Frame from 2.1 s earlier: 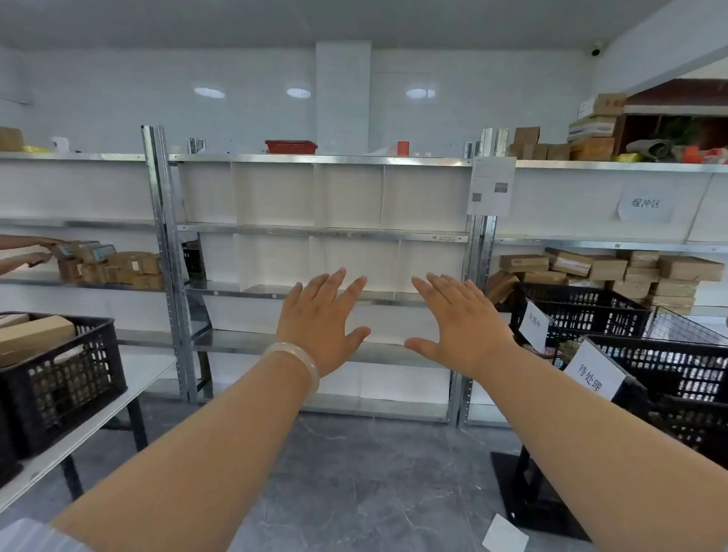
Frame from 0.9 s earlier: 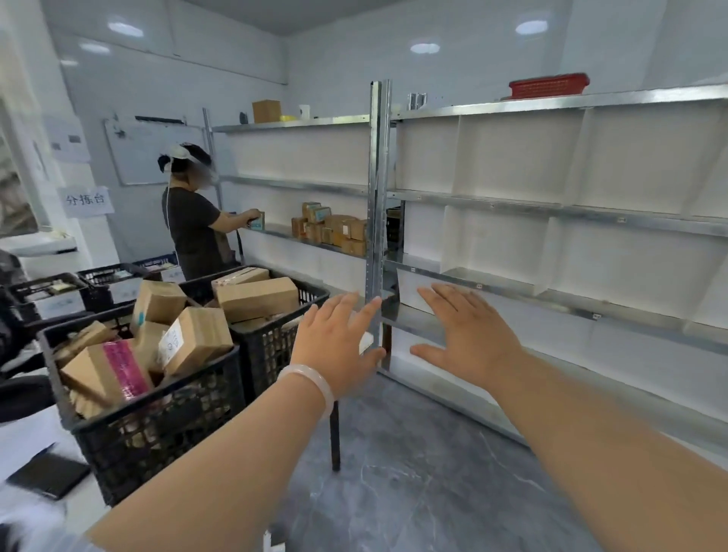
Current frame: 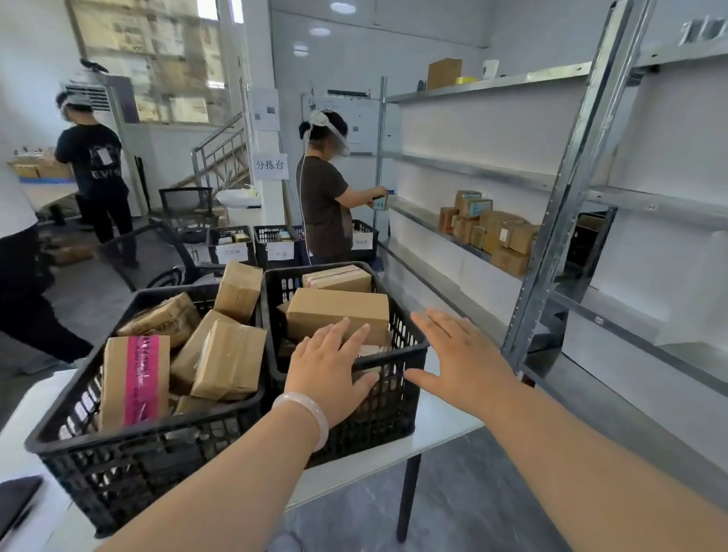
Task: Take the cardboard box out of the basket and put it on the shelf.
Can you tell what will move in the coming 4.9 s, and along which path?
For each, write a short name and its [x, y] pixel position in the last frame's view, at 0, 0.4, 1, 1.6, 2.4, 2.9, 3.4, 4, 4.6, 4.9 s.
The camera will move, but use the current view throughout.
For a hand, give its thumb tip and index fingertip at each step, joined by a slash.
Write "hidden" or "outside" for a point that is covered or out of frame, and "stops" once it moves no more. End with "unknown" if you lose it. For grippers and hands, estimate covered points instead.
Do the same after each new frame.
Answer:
long cardboard box marked 7022: [338, 314] [338, 314] [331, 305] [331, 279] [335, 245] [344, 243] [397, 228] [622, 260] outside outside
left hand: [376, 366]/[365, 316] [349, 327]/[336, 298] [343, 320]/[316, 309] [340, 275]/[301, 269] [331, 253]/[307, 251] [337, 259]/[307, 242] [382, 251]/[373, 222] [607, 300]/[598, 247] outside outside
right hand: [403, 367]/[414, 306] [369, 320]/[375, 284] [356, 300]/[356, 285] [357, 273]/[346, 270] [350, 258]/[342, 241] [350, 258]/[358, 227] [399, 256]/[421, 222] [623, 302]/[670, 268] outside outside

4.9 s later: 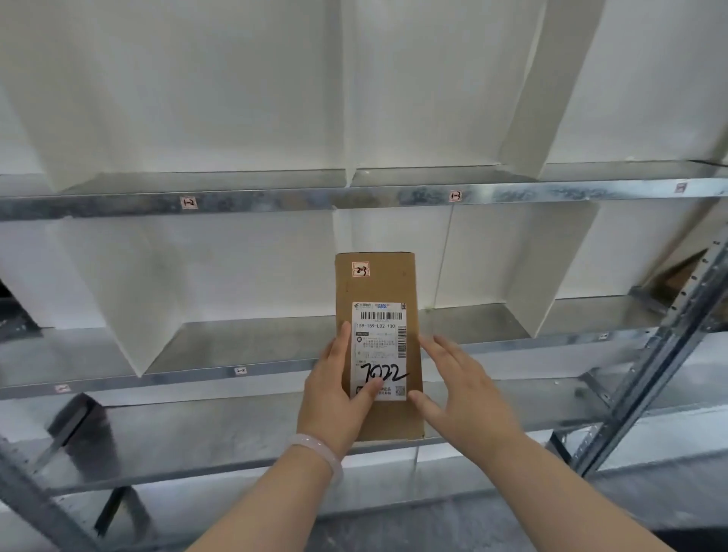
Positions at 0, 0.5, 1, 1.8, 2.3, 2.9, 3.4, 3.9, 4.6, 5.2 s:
long cardboard box marked 7022: [379, 344] [393, 302] [397, 289] [391, 297] stops
left hand: [379, 376]/[346, 320] [390, 325]/[369, 280] [392, 313]/[366, 283] [391, 329]/[368, 308] [350, 375]/[320, 341] outside unknown
right hand: [408, 389]/[421, 330] [411, 337]/[421, 299] [412, 329]/[415, 294] [420, 336]/[420, 304] [371, 370]/[360, 332] outside unknown

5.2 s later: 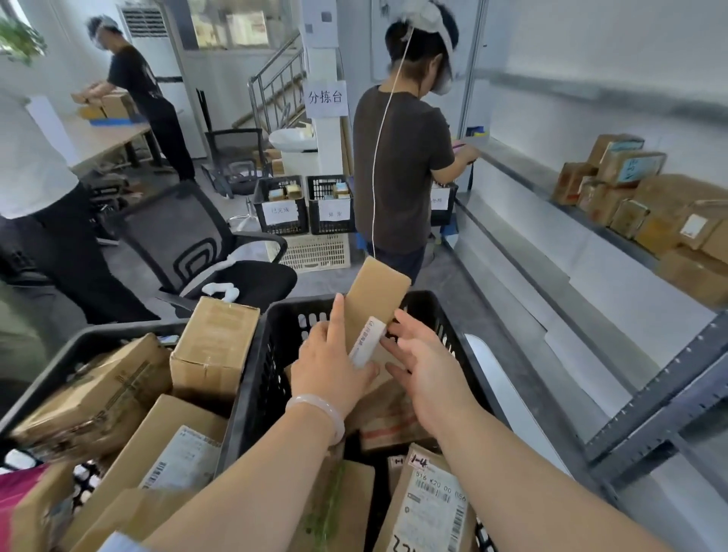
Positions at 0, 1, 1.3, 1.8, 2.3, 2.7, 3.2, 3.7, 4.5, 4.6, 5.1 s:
small cardboard box with red and white tape: [373, 307] [388, 327] [407, 386] [469, 429] outside hidden hidden hidden hidden hidden hidden
left hand: [378, 359]/[336, 293] [391, 361]/[345, 320] [387, 379]/[353, 299] [463, 406]/[461, 351] outside unknown
right hand: [399, 345]/[391, 312] [406, 367]/[460, 335] [425, 375]/[481, 301] [513, 414]/[585, 349] unknown

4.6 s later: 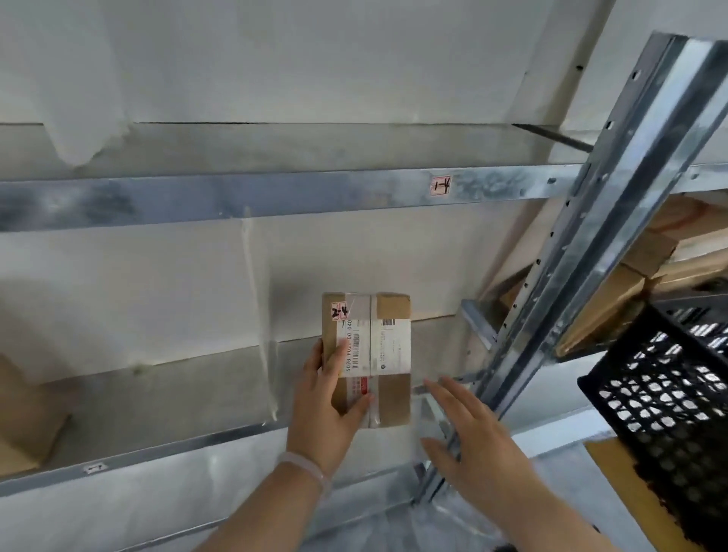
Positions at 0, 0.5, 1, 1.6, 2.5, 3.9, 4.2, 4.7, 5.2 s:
small cardboard box with red and white tape: [366, 359] [350, 331] [352, 338] [354, 349] stops
left hand: [368, 395]/[345, 335] [349, 368]/[327, 320] [352, 384]/[321, 345] [353, 401]/[315, 358] unknown
right hand: [418, 434]/[429, 372] [404, 399]/[408, 353] [394, 415]/[393, 369] [389, 431]/[383, 384] unknown

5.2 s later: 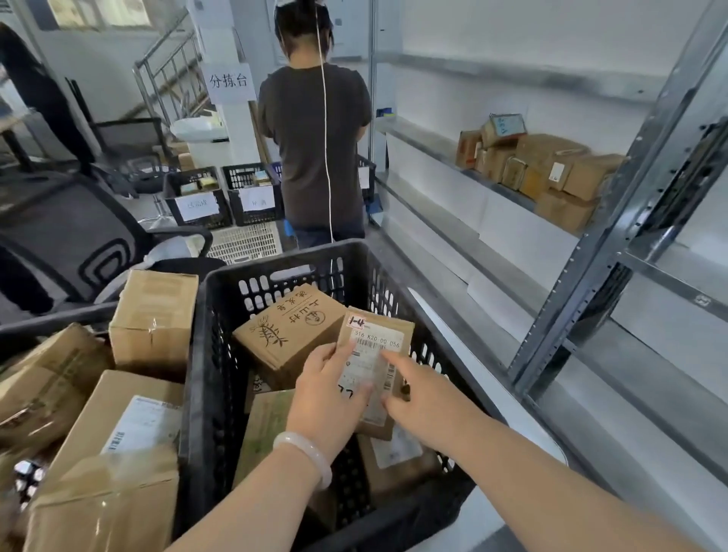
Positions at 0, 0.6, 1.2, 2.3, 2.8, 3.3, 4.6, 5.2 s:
small cardboard box marked 3753: [373, 366] [658, 250] hidden hidden hidden hidden hidden hidden
left hand: [366, 378]/[349, 333] [632, 301]/[628, 204] unknown
right hand: [376, 394]/[379, 342] [643, 309]/[706, 236] unknown

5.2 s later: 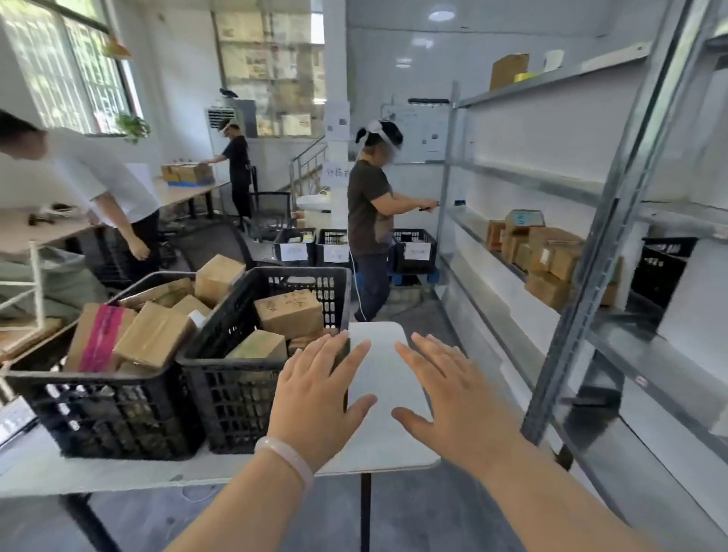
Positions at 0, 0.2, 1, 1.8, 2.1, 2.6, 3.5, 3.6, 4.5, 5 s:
cardboard box with printed characters and plant drawings: [289, 313] [289, 313] [285, 291] [289, 289] [299, 261] [321, 255] [357, 261] [370, 266] outside outside
left hand: [373, 400]/[363, 344] [328, 362]/[318, 320] [280, 304]/[271, 288] [278, 287]/[251, 273] [278, 260]/[268, 257] [292, 256]/[285, 249] [339, 257]/[331, 233] [355, 257]/[350, 231] outside outside
right hand: [392, 405]/[399, 338] [348, 356]/[350, 306] [300, 299]/[309, 279] [313, 286]/[321, 279] [338, 259]/[336, 268] [361, 253]/[360, 264] [388, 253]/[411, 250] [390, 264]/[409, 259] outside outside

